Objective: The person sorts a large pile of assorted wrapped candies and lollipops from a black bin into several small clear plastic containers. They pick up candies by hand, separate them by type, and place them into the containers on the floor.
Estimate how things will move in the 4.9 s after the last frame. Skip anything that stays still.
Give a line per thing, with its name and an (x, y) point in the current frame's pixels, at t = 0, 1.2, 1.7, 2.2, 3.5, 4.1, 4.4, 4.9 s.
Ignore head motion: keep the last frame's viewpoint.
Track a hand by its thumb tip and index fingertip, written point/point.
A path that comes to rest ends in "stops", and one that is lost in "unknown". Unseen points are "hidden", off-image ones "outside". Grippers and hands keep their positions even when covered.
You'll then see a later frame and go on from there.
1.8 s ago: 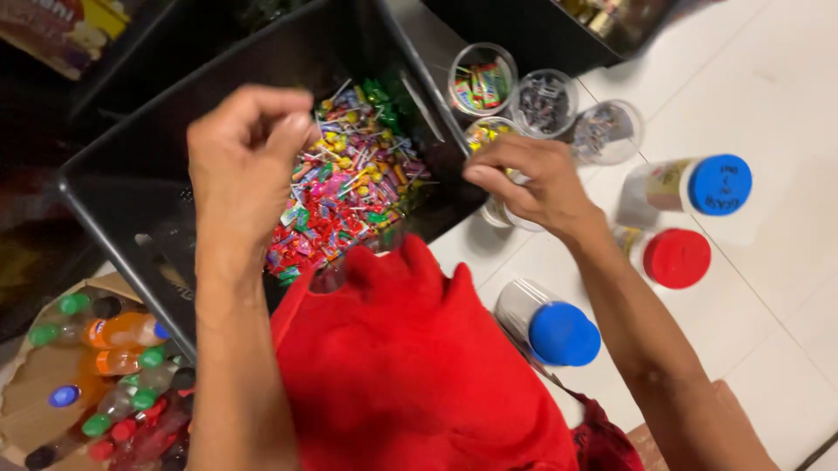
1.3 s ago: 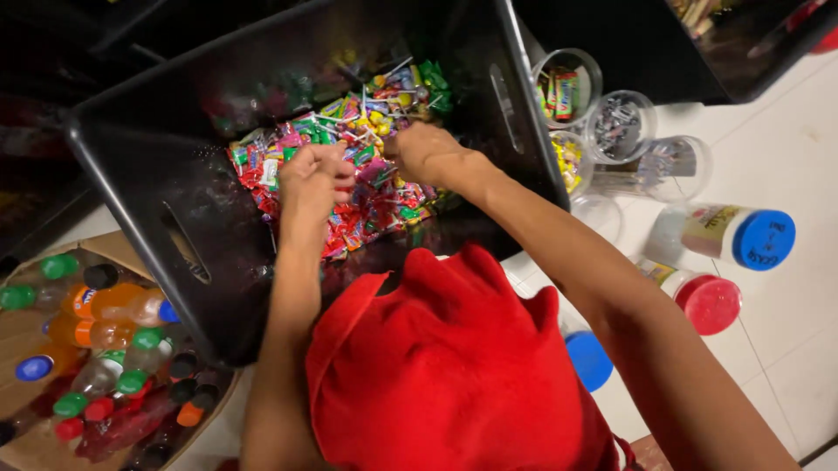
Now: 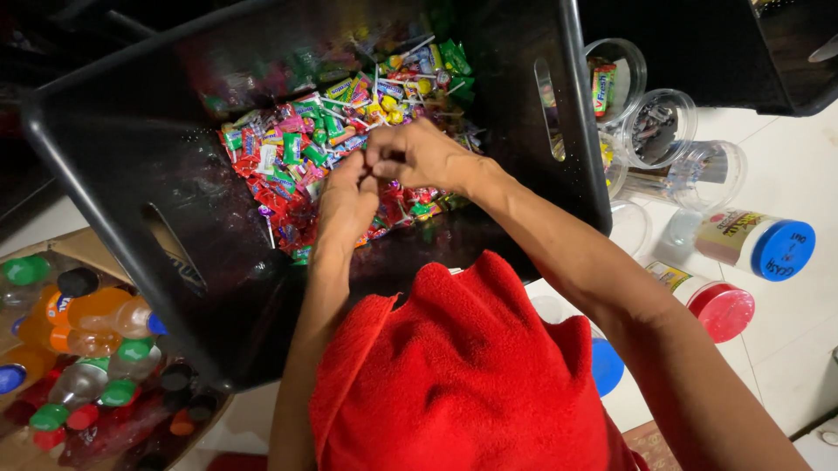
red lollipop: hidden hidden (514, 176) (768, 235) hidden hidden hidden hidden
pink lollipop: hidden (361, 184) (425, 158) outside (831, 248) (739, 227) (718, 225) hidden
left hand: (374, 179)/(374, 158) (358, 158)/(364, 149) (432, 134)/(439, 111) outside outside (748, 215)/(745, 204) (726, 212)/(724, 200) (726, 219)/(718, 209)
right hand: (382, 171)/(377, 160) (423, 190)/(419, 186) (518, 193)/(508, 180) (781, 237)/(781, 222) (575, 187)/(564, 164) (553, 208)/(549, 193) (572, 220)/(570, 213) (727, 243)/(761, 204)

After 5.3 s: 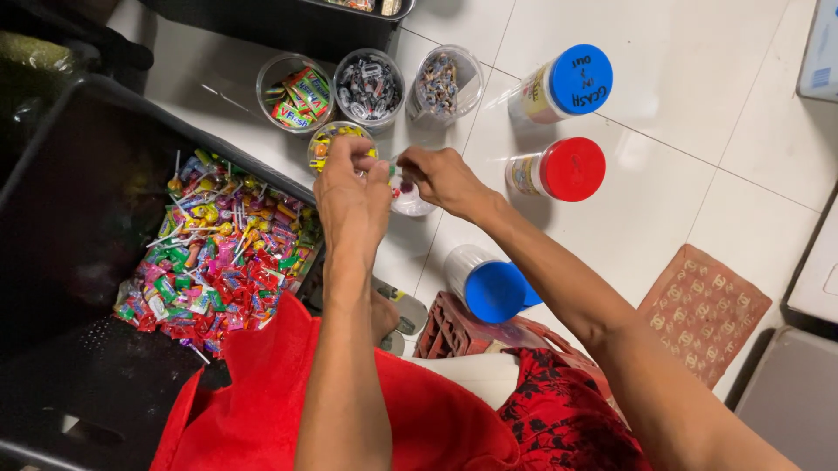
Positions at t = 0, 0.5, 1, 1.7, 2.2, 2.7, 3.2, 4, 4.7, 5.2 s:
clear plastic jar: (411, 192) (411, 192) (411, 192) (411, 192) (417, 178) (424, 161) (409, 178) (401, 172) stops
left hand: (385, 165)/(368, 145) (386, 164)/(375, 149) (392, 162)/(380, 148) (399, 166)/(389, 152) (403, 165)/(392, 150) (408, 167)/(396, 151) (308, 163)/(283, 132) (173, 287)/(171, 275) (229, 276)/(225, 265) (231, 280)/(225, 267)
right hand: (410, 175)/(399, 161) (381, 185)/(371, 175) (370, 186)/(362, 167) (379, 187)/(367, 171) (427, 170)/(417, 158) (434, 163)/(431, 137) (414, 169)/(425, 137) (266, 233)/(266, 225) (339, 206)/(346, 205) (336, 222)/(340, 225)

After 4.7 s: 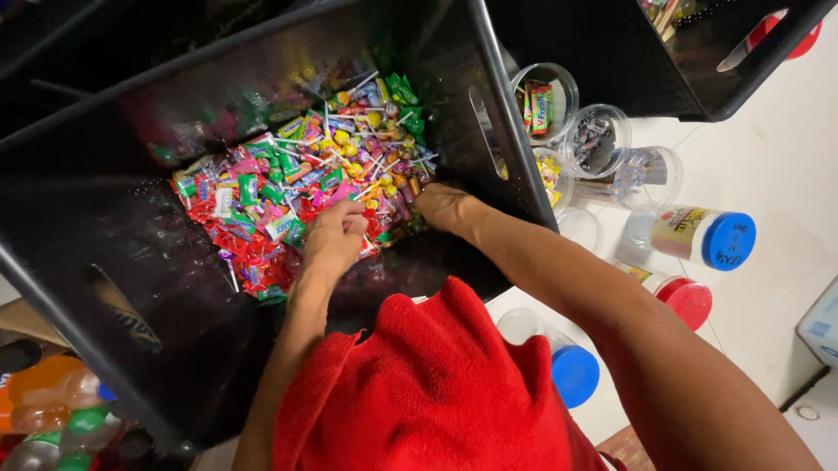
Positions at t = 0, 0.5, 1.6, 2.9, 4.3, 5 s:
clear plastic jar: (577, 232) (577, 232) (577, 232) (577, 232) (577, 232) (632, 222)
yellow lollipop: hidden hidden (330, 204) (435, 182) (696, 211) (679, 213)
left hand: (362, 220)/(358, 206) (368, 227)/(361, 209) (346, 202)/(347, 199) (447, 180)/(452, 147) (701, 228)/(689, 214) (683, 231)/(667, 217)
right hand: (432, 207)/(434, 208) (426, 220)/(423, 222) (412, 215)/(412, 213) (652, 241)/(657, 227) (567, 231)/(558, 218) (645, 229)/(673, 211)

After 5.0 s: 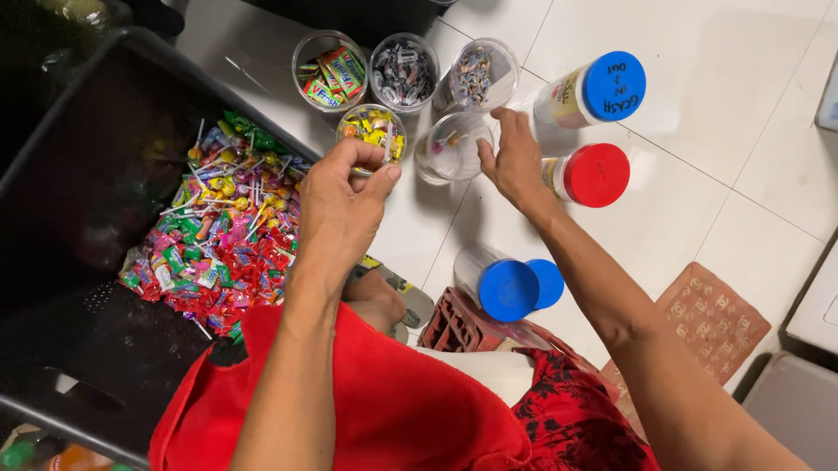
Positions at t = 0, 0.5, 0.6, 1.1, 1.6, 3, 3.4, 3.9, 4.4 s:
clear plastic jar: (454, 148) (443, 156) (438, 152) (438, 152) (438, 152) (438, 152) (445, 135) (431, 127) (440, 145)
yellow lollipop: (388, 154) (400, 172) (404, 176) (425, 183) (445, 164) hidden hidden hidden hidden
left hand: (396, 170)/(386, 162) (405, 186)/(396, 173) (408, 188)/(398, 172) (433, 193)/(429, 177) (432, 179)/(415, 140) (402, 177)/(389, 143) (401, 172)/(381, 142) (381, 175)/(359, 142) (379, 174)/(358, 142)
right hand: (482, 143)/(490, 114) (465, 166)/(481, 141) (468, 160)/(487, 131) (451, 182)/(442, 165) (473, 170)/(453, 161) (443, 160)/(422, 147) (464, 157)/(456, 152) (463, 173)/(448, 153) (460, 185)/(459, 176)

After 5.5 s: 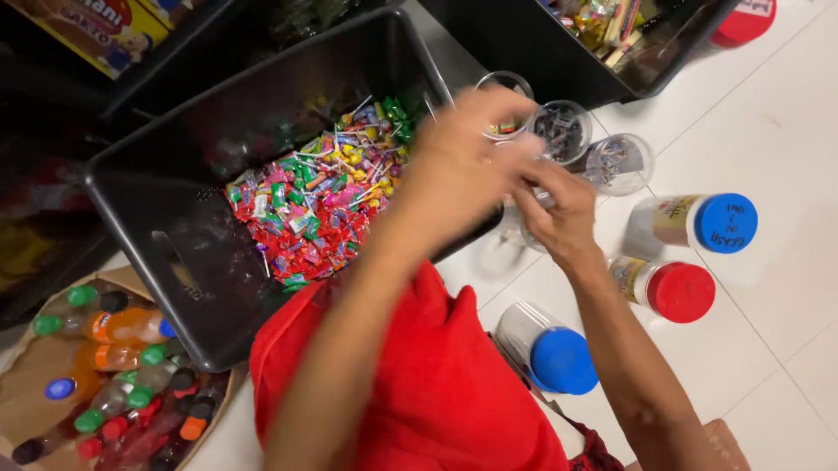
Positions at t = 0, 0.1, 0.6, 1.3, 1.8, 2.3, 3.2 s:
dark-wrapped lollipop: hidden hidden hidden hidden (325, 184) (317, 190) (313, 198)
left hand: (526, 146)/(522, 114) (443, 120)/(438, 91) (308, 183)/(309, 179) (343, 208)/(338, 201) (328, 203)/(319, 184) (333, 199)/(333, 188) (321, 201)/(302, 180)
right hand: (514, 188)/(513, 171) (487, 170)/(482, 157) (357, 155)/(347, 145) (348, 184)/(342, 178) (341, 184)/(336, 179) (309, 176)/(313, 175) (383, 208)/(385, 207)

